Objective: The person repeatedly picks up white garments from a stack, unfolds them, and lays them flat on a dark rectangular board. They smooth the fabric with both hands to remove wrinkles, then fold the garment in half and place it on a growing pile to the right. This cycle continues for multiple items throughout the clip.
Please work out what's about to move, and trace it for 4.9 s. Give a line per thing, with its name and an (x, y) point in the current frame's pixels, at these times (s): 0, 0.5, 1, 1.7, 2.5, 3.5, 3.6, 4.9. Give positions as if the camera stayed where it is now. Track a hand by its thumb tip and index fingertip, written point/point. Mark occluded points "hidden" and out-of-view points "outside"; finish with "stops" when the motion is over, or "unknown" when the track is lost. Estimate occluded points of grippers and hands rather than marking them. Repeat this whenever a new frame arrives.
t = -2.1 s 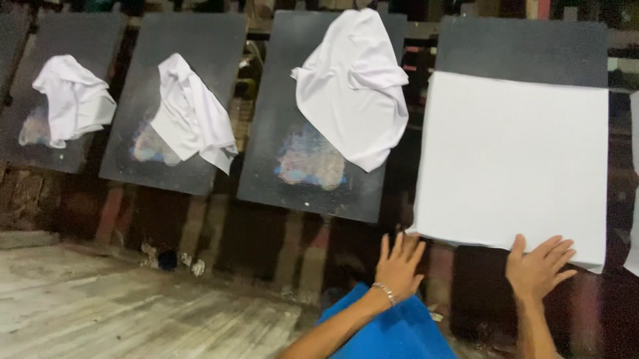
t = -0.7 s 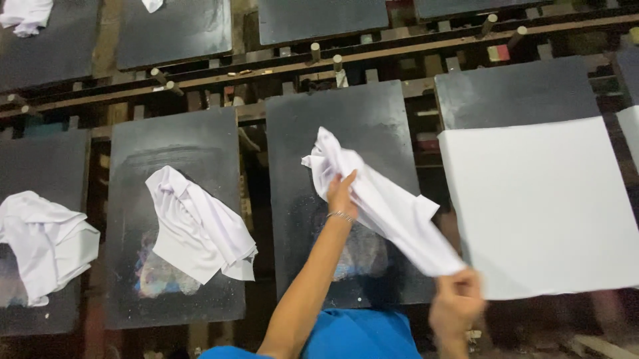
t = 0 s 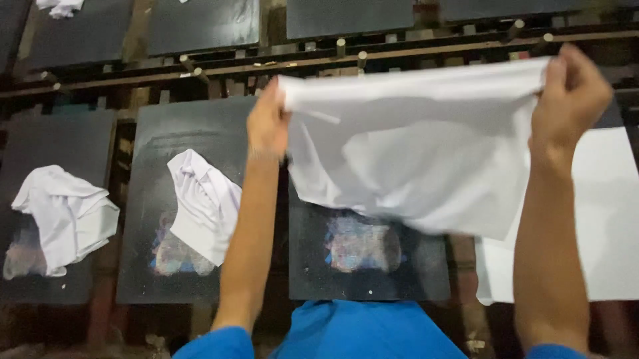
white fabric garment piece: (414, 150) (370, 72) (356, 155) (360, 214) (365, 218) (373, 198) (373, 196) (355, 212)
left hand: (280, 96)/(277, 85) (263, 97)/(247, 85) (283, 216)/(269, 204) (284, 300)/(270, 284) (284, 291)/(279, 283) (270, 153)/(270, 157) (272, 149)/(272, 151) (354, 291)/(347, 264)
right hand: (561, 62)/(569, 49) (508, 97)/(509, 95) (448, 211)/(456, 206) (470, 287)/(481, 280) (462, 280)/(463, 277) (468, 131)/(465, 133) (466, 128)/(462, 132) (371, 273)/(405, 262)

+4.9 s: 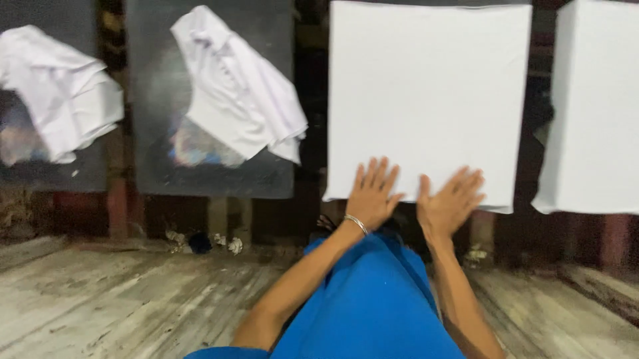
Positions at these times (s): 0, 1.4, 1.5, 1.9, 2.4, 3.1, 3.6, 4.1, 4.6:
white fabric garment piece: (238, 90) (212, 110) (232, 104) (222, 22) outside (217, 45) (221, 93) (224, 110) (222, 114)
left hand: (403, 195)/(396, 167) (195, 106)/(168, 79) (203, 103)/(205, 87) outside outside (122, 118)/(122, 114) (139, 179)/(131, 168) (138, 201)/(131, 188) (122, 156)/(119, 149)
right hand: (422, 178)/(465, 167) (141, 69)/(151, 61) (134, 59)/(144, 58) outside outside (295, 142)/(303, 133) (292, 192)/(299, 182) (297, 211)/(305, 201) (290, 152)/(300, 153)

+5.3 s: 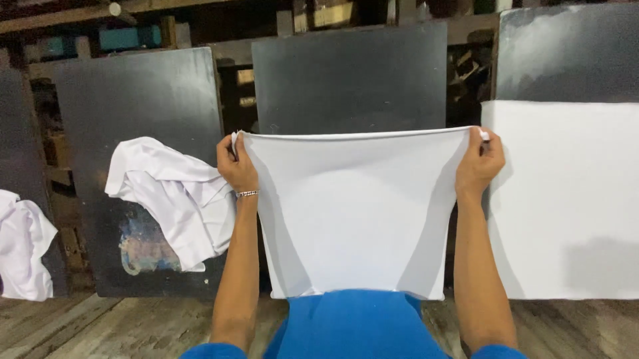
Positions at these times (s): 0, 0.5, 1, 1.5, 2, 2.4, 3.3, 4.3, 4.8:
white fabric garment piece: (175, 199) (175, 199) (175, 199) (175, 199) (175, 199) (175, 199) (177, 199) outside (127, 148)
left hand: (239, 138)/(236, 139) (250, 124)/(246, 123) (256, 142)/(238, 133) (328, 161)/(310, 135) (327, 253)/(316, 226) (284, 329)/(264, 302) (114, 293)/(120, 270) outside (47, 209)/(44, 187)
right hand: (475, 131)/(475, 134) (481, 117)/(478, 123) (457, 122)/(466, 116) (384, 156)/(400, 125) (339, 244)/(352, 217) (393, 269)/(415, 253) (185, 169)/(191, 167) (228, 13)/(232, 8) (229, 224)/(233, 211)

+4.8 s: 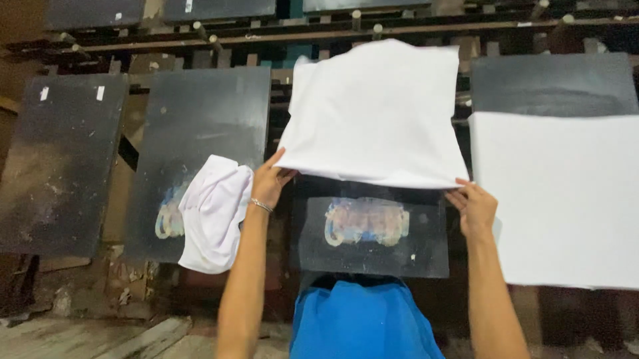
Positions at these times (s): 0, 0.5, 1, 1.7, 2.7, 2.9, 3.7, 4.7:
white fabric garment piece: (372, 118) (369, 151) (366, 194) (369, 188) (372, 172) (372, 158) (371, 150) (366, 164)
left hand: (285, 165)/(282, 148) (294, 214)/(283, 202) (278, 262)/(266, 245) (282, 252)/(278, 245) (280, 120)/(281, 123) (284, 113)/(284, 112) (291, 115)/(290, 116) (331, 166)/(315, 145)
right hand: (458, 189)/(458, 179) (451, 226)/(456, 221) (460, 277)/(466, 271) (460, 267)/(463, 266) (467, 118)/(465, 124) (467, 108)/(465, 116) (456, 111)/(455, 117) (434, 185)/(439, 197)

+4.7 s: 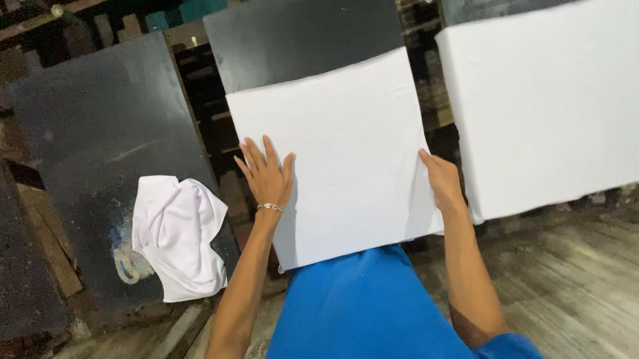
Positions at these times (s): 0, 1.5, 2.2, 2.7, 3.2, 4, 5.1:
white fabric garment piece: (334, 165) (360, 170) stops
white fabric garment piece: (178, 236) (193, 230) (317, 287) (200, 283) outside (131, 163) (170, 217)
left hand: (292, 154)/(264, 135) (130, 231)/(139, 226) (196, 341)/(206, 331) outside/(7, 279) outside (64, 277)/(43, 264) (106, 326)/(99, 313)
right hand: (414, 145)/(421, 152) (216, 275)/(230, 277) (368, 314)/(386, 330) (332, 273)/(335, 271) outside (260, 213)/(269, 213) (279, 256)/(288, 255)

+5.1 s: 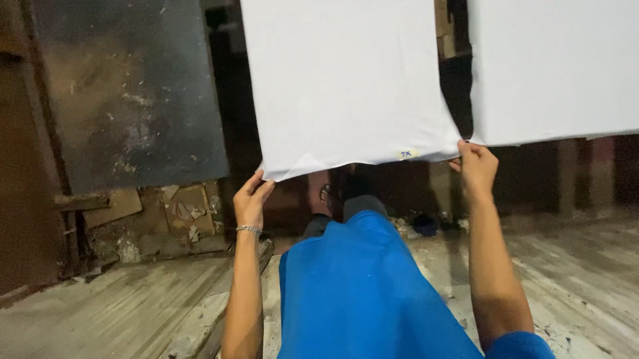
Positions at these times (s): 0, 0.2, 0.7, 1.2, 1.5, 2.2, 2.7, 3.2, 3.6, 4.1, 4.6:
white fabric garment piece: (349, 80) (346, 73) (346, 73) (355, 62) (356, 64) (345, 76) stops
left hand: (272, 180)/(259, 170) (263, 152)/(253, 147) (244, 21)/(254, 28) outside outside (322, 61)/(314, 39) outside (289, 94)/(282, 74) (273, 157)/(266, 138) (263, 198)/(254, 180) (363, 191)/(363, 181)
right hand: (461, 140)/(464, 144) (453, 114)/(454, 119) outside outside outside (364, 60)/(366, 38) (369, 6)/outside (317, 112)/(328, 78) (321, 96)/(346, 66) (321, 149)/(344, 125) (403, 171)/(408, 163)

